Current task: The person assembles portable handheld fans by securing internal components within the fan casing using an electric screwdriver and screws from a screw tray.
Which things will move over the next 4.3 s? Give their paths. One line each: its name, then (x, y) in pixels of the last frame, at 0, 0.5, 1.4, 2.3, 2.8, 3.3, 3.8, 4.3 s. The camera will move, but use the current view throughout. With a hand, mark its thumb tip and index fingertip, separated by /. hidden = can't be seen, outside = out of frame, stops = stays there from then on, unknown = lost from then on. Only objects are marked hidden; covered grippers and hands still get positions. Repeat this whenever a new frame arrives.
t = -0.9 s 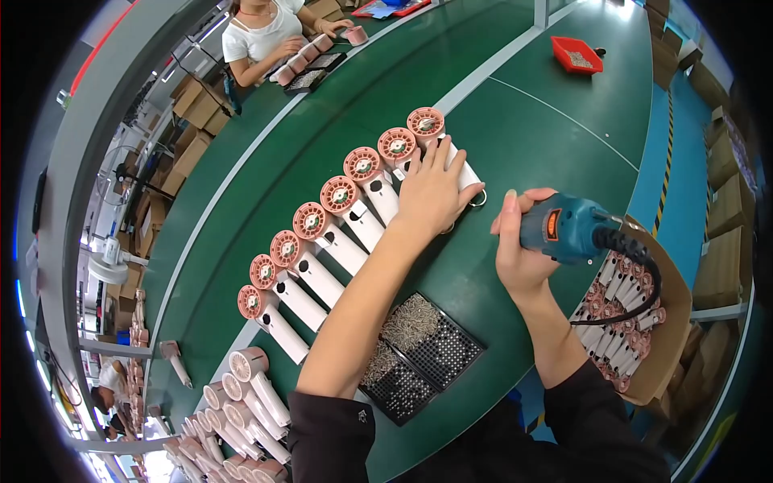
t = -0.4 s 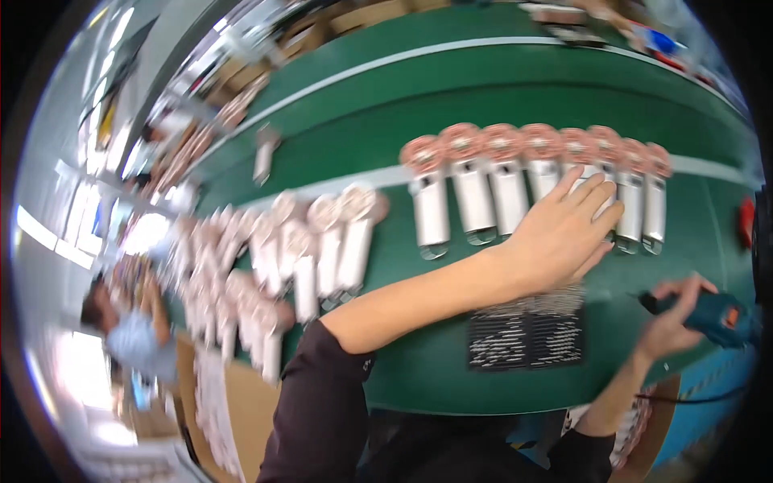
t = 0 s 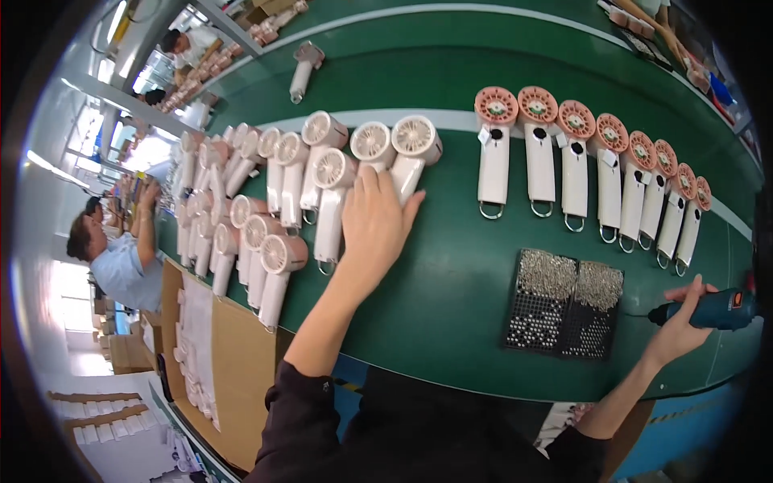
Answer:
teal electric screwdriver: (715, 309) (649, 364) (638, 335) (521, 374) (561, 402) (597, 341) (583, 344) (582, 342)
white and pink handheld fan: (408, 167) (429, 271) (467, 260) (477, 257) (464, 257) (448, 310) (449, 304) (449, 303)
left hand: (414, 194)/(385, 182) (441, 310)/(419, 286) (487, 315)/(465, 273) (494, 315)/(469, 269) (486, 314)/(463, 266) (423, 339)/(420, 300) (426, 340)/(444, 305) (428, 339)/(450, 305)
right hand: (695, 279)/(700, 277) (651, 338)/(674, 311) (651, 310)/(665, 279) (515, 389)/(549, 356) (576, 431)/(619, 386) (600, 324)/(611, 288) (588, 325)/(594, 302) (588, 321)/(593, 298)

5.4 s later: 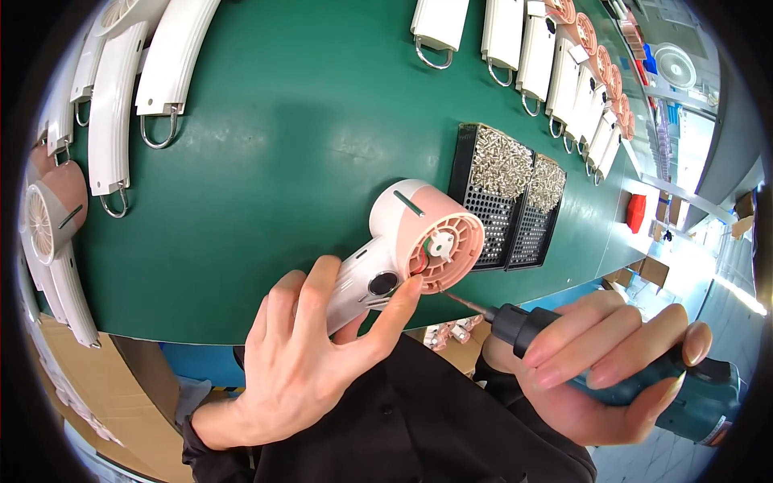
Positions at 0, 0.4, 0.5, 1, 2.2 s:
teal electric screwdriver: (628, 374) (572, 395) (576, 406) (577, 404) (626, 387)
white and pink handheld fan: (394, 256) (387, 251) (394, 248) (381, 246) (391, 274)
left hand: (339, 318)/(405, 284) (343, 318)/(404, 272) (344, 317)/(403, 268) (336, 312)/(398, 261) (340, 327)/(398, 281)
right hand: (670, 400)/(691, 331) (590, 438)/(635, 380) (568, 436)/(618, 380) (564, 436)/(643, 383) (662, 431)/(695, 372)

